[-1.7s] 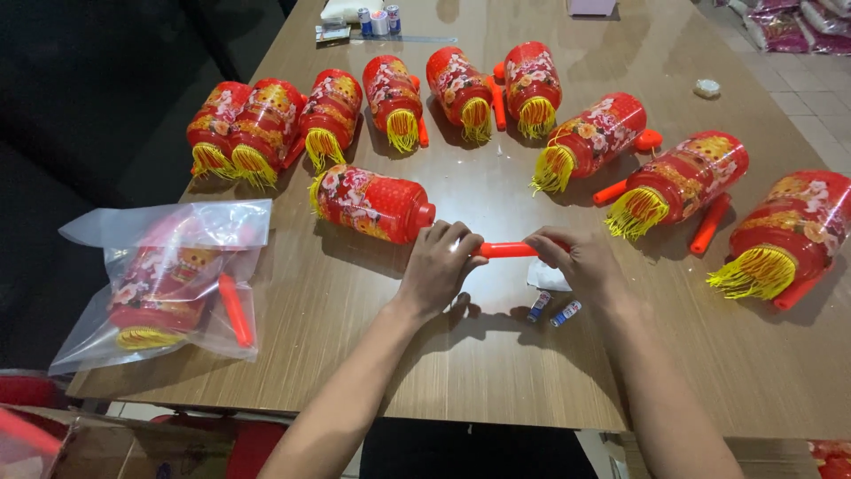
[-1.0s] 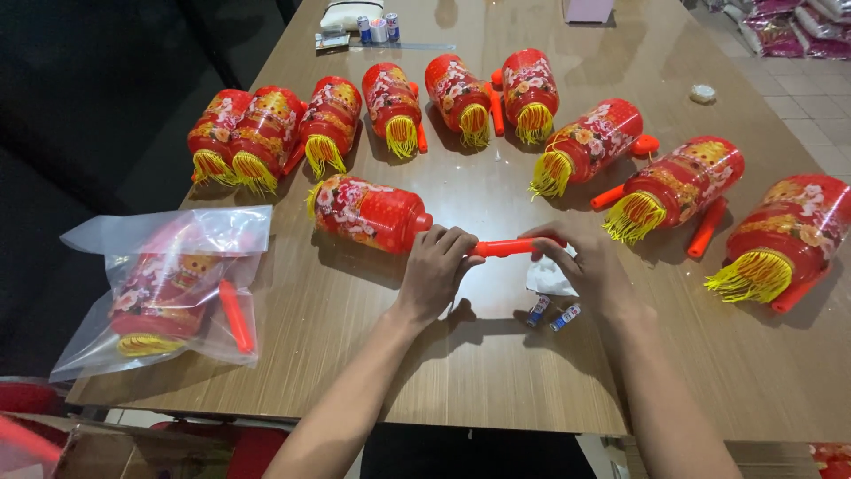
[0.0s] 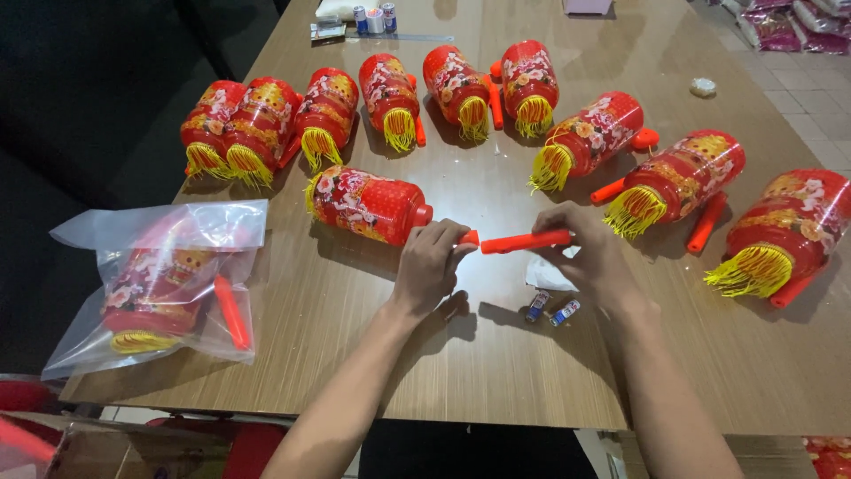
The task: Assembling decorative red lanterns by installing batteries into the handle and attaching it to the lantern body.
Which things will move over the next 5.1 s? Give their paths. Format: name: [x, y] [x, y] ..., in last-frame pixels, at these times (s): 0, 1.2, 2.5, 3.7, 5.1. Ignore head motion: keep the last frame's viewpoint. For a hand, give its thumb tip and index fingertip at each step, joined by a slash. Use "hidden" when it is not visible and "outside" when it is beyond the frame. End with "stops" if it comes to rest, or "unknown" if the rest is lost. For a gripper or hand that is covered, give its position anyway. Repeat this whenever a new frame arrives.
red tubular lantern handle: [527, 241] [532, 356] [487, 254] [486, 249] [495, 268]
small red handle cap with wire: [468, 239] [468, 286] [417, 323] stops
blue and white AA battery: [537, 306] [537, 306] [537, 306] [533, 238] hidden
blue and white AA battery: [565, 313] [565, 313] [565, 313] [565, 313] [544, 256]
left hand: [479, 247]/[470, 242] [473, 296]/[470, 272] [487, 276]/[480, 254] [487, 259]/[486, 242] [493, 279]/[492, 263]
right hand: [536, 248]/[540, 230] [548, 363]/[550, 336] [512, 248]/[516, 218] [532, 247]/[536, 217] [538, 267]/[538, 236]

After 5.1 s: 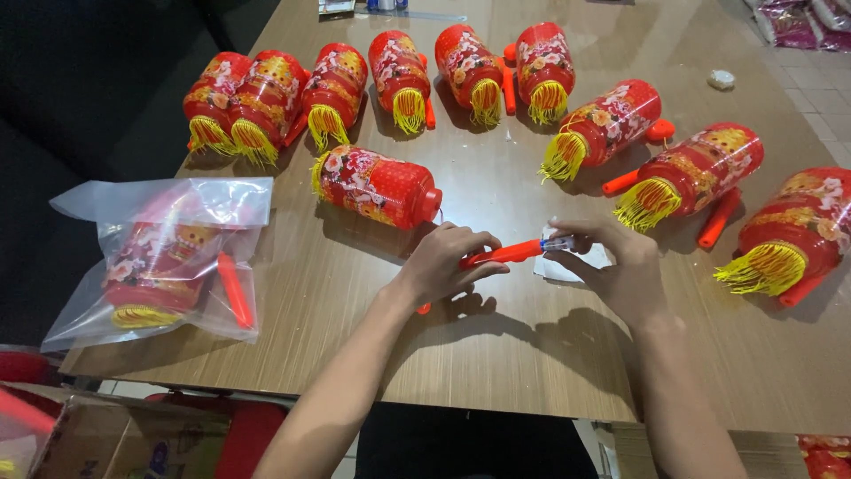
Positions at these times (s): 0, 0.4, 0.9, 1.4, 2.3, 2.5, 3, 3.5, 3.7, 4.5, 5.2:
red tubular lantern handle: [504, 254] [514, 257] [554, 249] [551, 245] [539, 267] [544, 267] [540, 269] [537, 252] stops
small red handle cap with wire: [424, 307] [424, 307] [424, 307] [499, 233] [497, 258] [502, 259] [500, 255] [496, 249] [495, 250] [489, 246] [489, 243]
left hand: [502, 266]/[501, 249] [508, 278]/[511, 260] [402, 288]/[421, 287] [502, 248]/[508, 221] [499, 268]/[508, 245] [499, 269]/[508, 246] [498, 263]/[509, 241] [494, 257]/[505, 237] [494, 257]/[507, 238] [488, 253]/[501, 235] [492, 251]/[497, 231]
right hand: [549, 255]/[552, 223] [527, 258]/[533, 233] [561, 236]/[569, 201] [548, 238]/[546, 220] [525, 277]/[521, 254] [528, 274]/[526, 252] [518, 280]/[521, 256] [528, 263]/[525, 240] [531, 251]/[525, 241] [524, 262]/[530, 242] [518, 261]/[523, 233]

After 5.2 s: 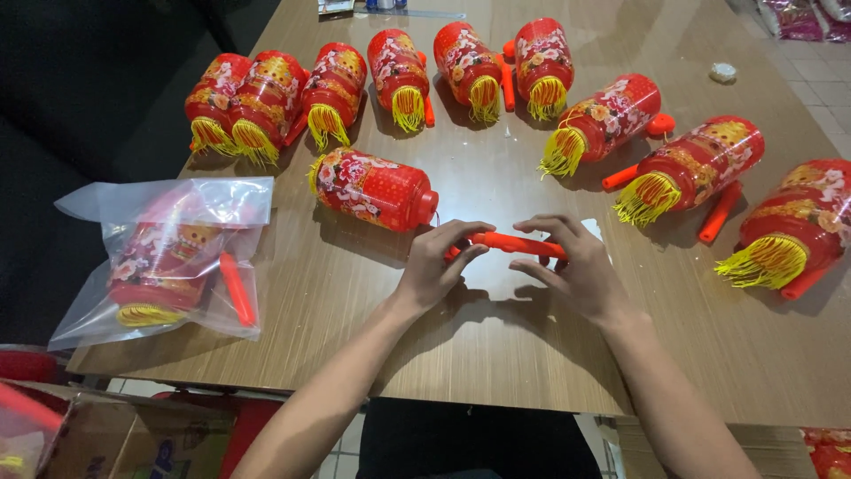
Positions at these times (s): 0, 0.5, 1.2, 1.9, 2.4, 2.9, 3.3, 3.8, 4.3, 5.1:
red lantern with yellow tassel: [374, 189] [374, 189] [374, 189] [374, 189] [374, 189] [380, 193] [413, 187] [457, 210] [451, 214] [451, 215]
red tubular lantern handle: [531, 246] [534, 246] [531, 251] [528, 271] [517, 259] [535, 251] [564, 226] [590, 210] [583, 215] [576, 222]
small red handle cap with wire: [485, 239] [486, 238] [487, 244] [490, 262] [482, 253] [504, 234] [546, 200] [587, 179] [580, 184] [569, 190]
left hand: [489, 248]/[494, 227] [486, 247]/[489, 228] [487, 250]/[491, 232] [492, 270]/[496, 251] [491, 259]/[492, 245] [363, 215]/[386, 156] [408, 222]/[394, 164] [419, 203]/[435, 190] [404, 201]/[449, 202] [407, 209]/[449, 202]
right hand: [515, 257]/[520, 229] [520, 254]/[523, 231] [530, 253]/[524, 249] [524, 253]/[549, 294] [511, 267]/[509, 250] [525, 259]/[536, 246] [557, 230]/[548, 220] [588, 213]/[567, 212] [582, 212]/[559, 219] [578, 220]/[550, 217]

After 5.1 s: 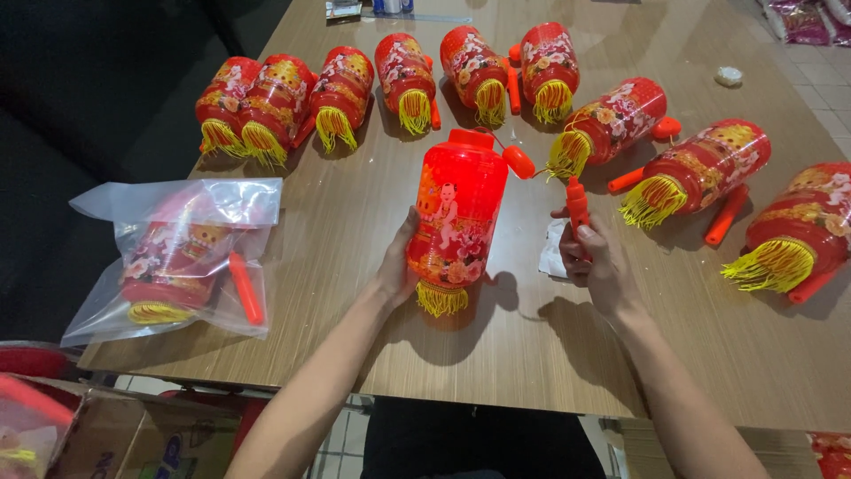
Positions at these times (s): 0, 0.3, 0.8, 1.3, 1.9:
left hand: [413, 209]/[455, 203] [414, 209]/[455, 204] [415, 209]/[456, 202] [420, 212]/[454, 197] [435, 220]/[444, 185]
right hand: [583, 221]/[555, 219] [585, 222]/[559, 224] [582, 227]/[562, 237] stops

